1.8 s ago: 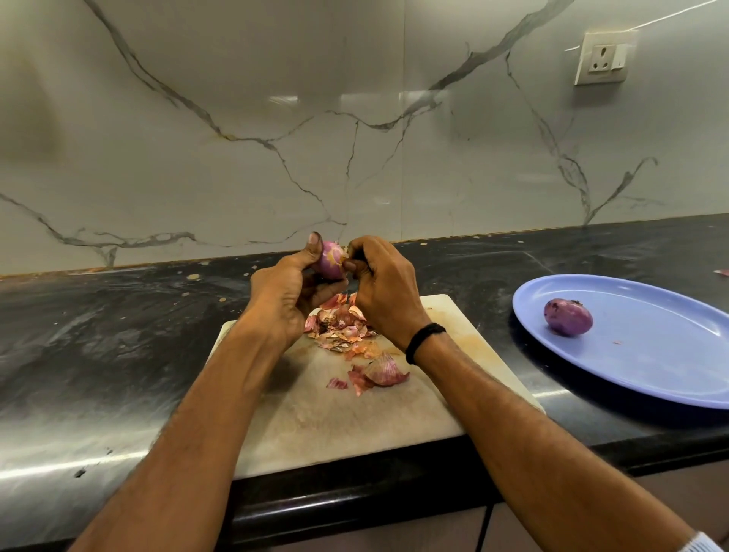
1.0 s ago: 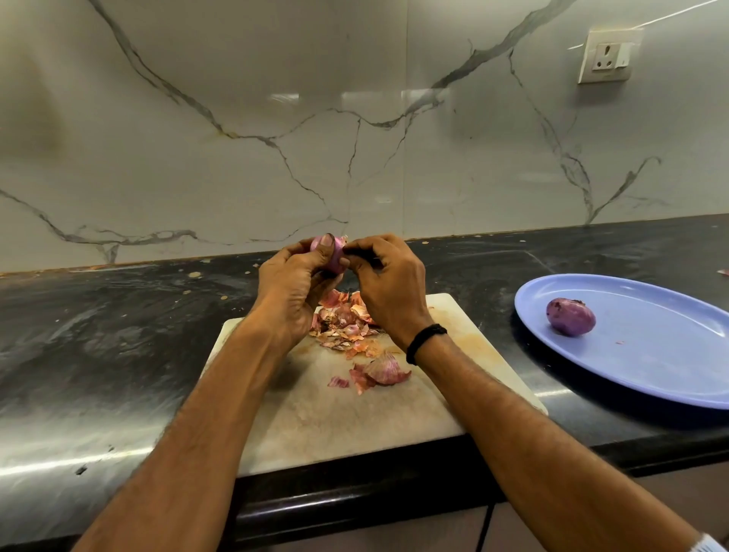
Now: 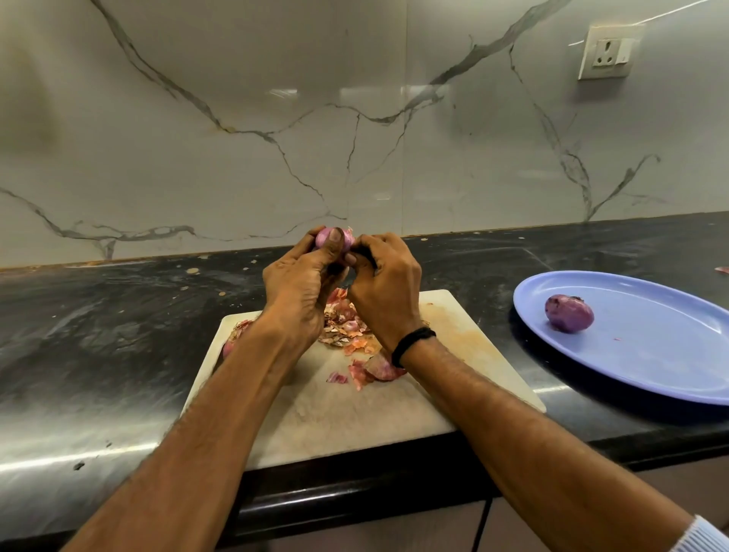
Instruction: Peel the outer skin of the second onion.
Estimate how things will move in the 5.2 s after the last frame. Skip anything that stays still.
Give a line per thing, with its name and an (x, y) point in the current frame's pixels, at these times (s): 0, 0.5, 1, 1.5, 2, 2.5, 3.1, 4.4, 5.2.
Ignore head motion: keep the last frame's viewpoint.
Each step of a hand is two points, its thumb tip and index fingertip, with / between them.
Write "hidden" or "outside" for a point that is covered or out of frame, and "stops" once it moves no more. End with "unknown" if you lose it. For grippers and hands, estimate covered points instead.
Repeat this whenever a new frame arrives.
red onion: (335, 244) (348, 243) (333, 242) (341, 244) (346, 245) (336, 246) (342, 246) (320, 255) (323, 258)
left hand: (339, 237)/(332, 235) (335, 225)/(343, 241) (331, 229)/(332, 235) (344, 232)/(339, 235) (331, 227)/(342, 243) (331, 228)/(337, 245) (330, 225)/(339, 244) (310, 227)/(316, 250) (306, 236)/(317, 255)
right hand: (357, 253)/(354, 250) (373, 251)/(369, 242) (355, 243)/(355, 240) (358, 254)/(355, 251) (374, 250)/(371, 230) (361, 247)/(352, 240) (380, 255)/(374, 246) (341, 256)/(343, 246) (351, 268)/(347, 257)

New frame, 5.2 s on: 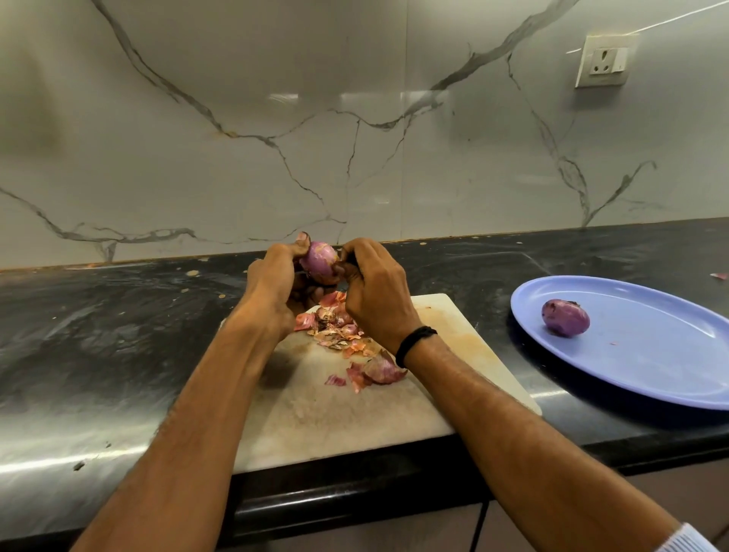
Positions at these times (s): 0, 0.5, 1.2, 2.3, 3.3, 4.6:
left hand: (306, 240)/(317, 258) (306, 231)/(315, 252) (318, 239)/(315, 261) (302, 233)/(318, 256) (323, 229)/(328, 256) (296, 255)/(321, 267)
right hand: (350, 271)/(346, 261) (342, 263)/(338, 247) (343, 274)/(336, 267) (341, 265)/(349, 233) (336, 268)/(347, 238) (342, 277)/(352, 279)

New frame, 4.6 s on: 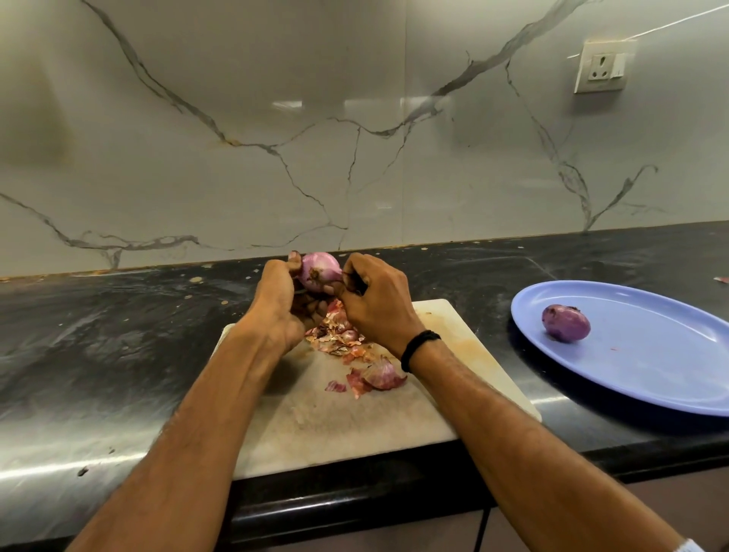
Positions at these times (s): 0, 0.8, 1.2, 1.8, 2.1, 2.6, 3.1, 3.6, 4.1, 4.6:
red onion: (320, 271) (327, 271) (328, 275) (321, 266) (320, 262) (326, 270) (324, 276) (302, 261) (328, 263) (337, 259)
left hand: (297, 262)/(322, 273) (320, 250)/(325, 265) (318, 267)/(326, 273) (303, 253)/(320, 264) (297, 260)/(322, 256) (316, 242)/(332, 261) (312, 250)/(323, 268) (283, 260)/(303, 255) (309, 236)/(338, 258) (318, 247)/(346, 254)
right hand: (342, 284)/(352, 286) (340, 281)/(348, 259) (337, 287)/(345, 269) (347, 275)/(348, 272) (335, 282)/(346, 256) (337, 276)/(341, 264) (345, 293)/(338, 281) (351, 293)/(344, 274) (354, 268)/(352, 260) (364, 264)/(357, 255)

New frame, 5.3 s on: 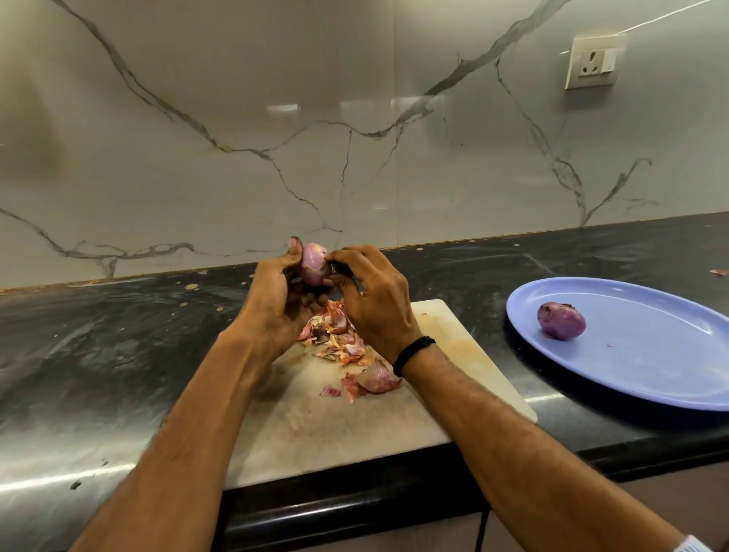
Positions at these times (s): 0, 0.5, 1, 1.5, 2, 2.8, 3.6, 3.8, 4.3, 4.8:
red onion: (314, 264) (320, 268) (304, 263) (324, 263) (324, 273) (316, 267) (321, 279) (321, 285) (314, 272) (304, 273)
left hand: (298, 242)/(325, 260) (312, 243)/(327, 263) (295, 246)/(301, 258) (313, 244)/(325, 259) (321, 255)/(325, 269) (296, 251)/(317, 266) (311, 252)/(319, 275) (313, 252)/(312, 279) (305, 250)/(305, 273) (292, 262)/(317, 272)
right hand: (340, 270)/(337, 255) (344, 280)/(335, 270) (327, 280)/(327, 276) (344, 270)/(342, 250) (342, 282)/(339, 272) (331, 286)/(330, 256) (320, 291)/(334, 270) (316, 304)/(332, 273) (311, 301)/(315, 301) (334, 281)/(332, 254)

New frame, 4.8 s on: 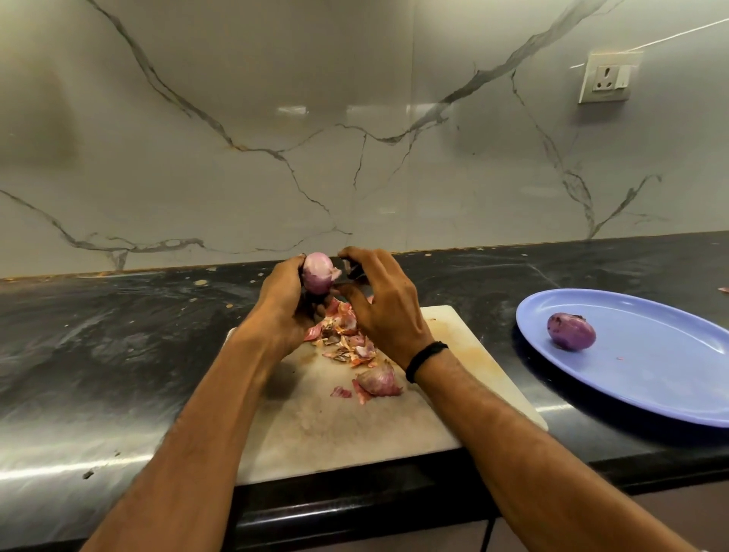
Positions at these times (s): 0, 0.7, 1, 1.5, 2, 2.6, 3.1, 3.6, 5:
red onion: (318, 273) (334, 271) (331, 269) (338, 265) (353, 271) (341, 259) (351, 272) (341, 269) (346, 261)
left hand: (306, 262)/(331, 273) (321, 258)/(337, 261) (315, 264)/(335, 255) (321, 261)/(342, 250) (341, 255)/(362, 264) (323, 256)/(342, 247) (338, 260)/(359, 254) (327, 268)/(344, 247) (338, 265)/(350, 234)
right hand: (348, 283)/(348, 256) (379, 284)/(373, 268) (356, 276)/(358, 266) (363, 266)/(363, 259) (372, 269)/(369, 266) (361, 265)/(365, 249) (380, 269)/(372, 265) (375, 273)/(375, 254) (362, 267)/(362, 258)

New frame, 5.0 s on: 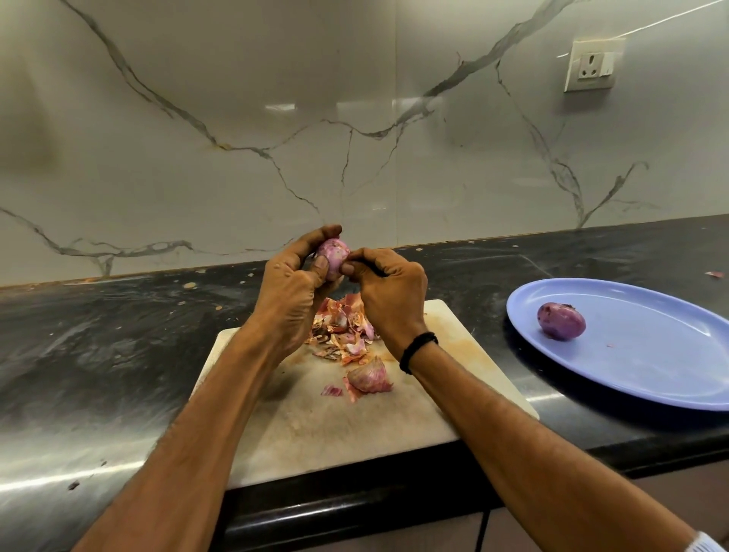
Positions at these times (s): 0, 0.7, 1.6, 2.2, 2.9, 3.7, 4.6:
red onion: (333, 258) (334, 264) (331, 259) (316, 255) (330, 258) (326, 255) (335, 260)
left hand: (325, 263)/(336, 231) (328, 264)/(339, 236) (326, 257)/(334, 233) (303, 251)/(316, 230) (322, 253)/(331, 232) (305, 248)/(322, 238) (321, 245)/(333, 237)
right hand: (349, 264)/(349, 255) (352, 270)/(352, 266) (350, 262)/(351, 254) (365, 277)/(356, 265) (349, 261)/(350, 253) (363, 271)/(359, 261) (355, 258)/(352, 252)

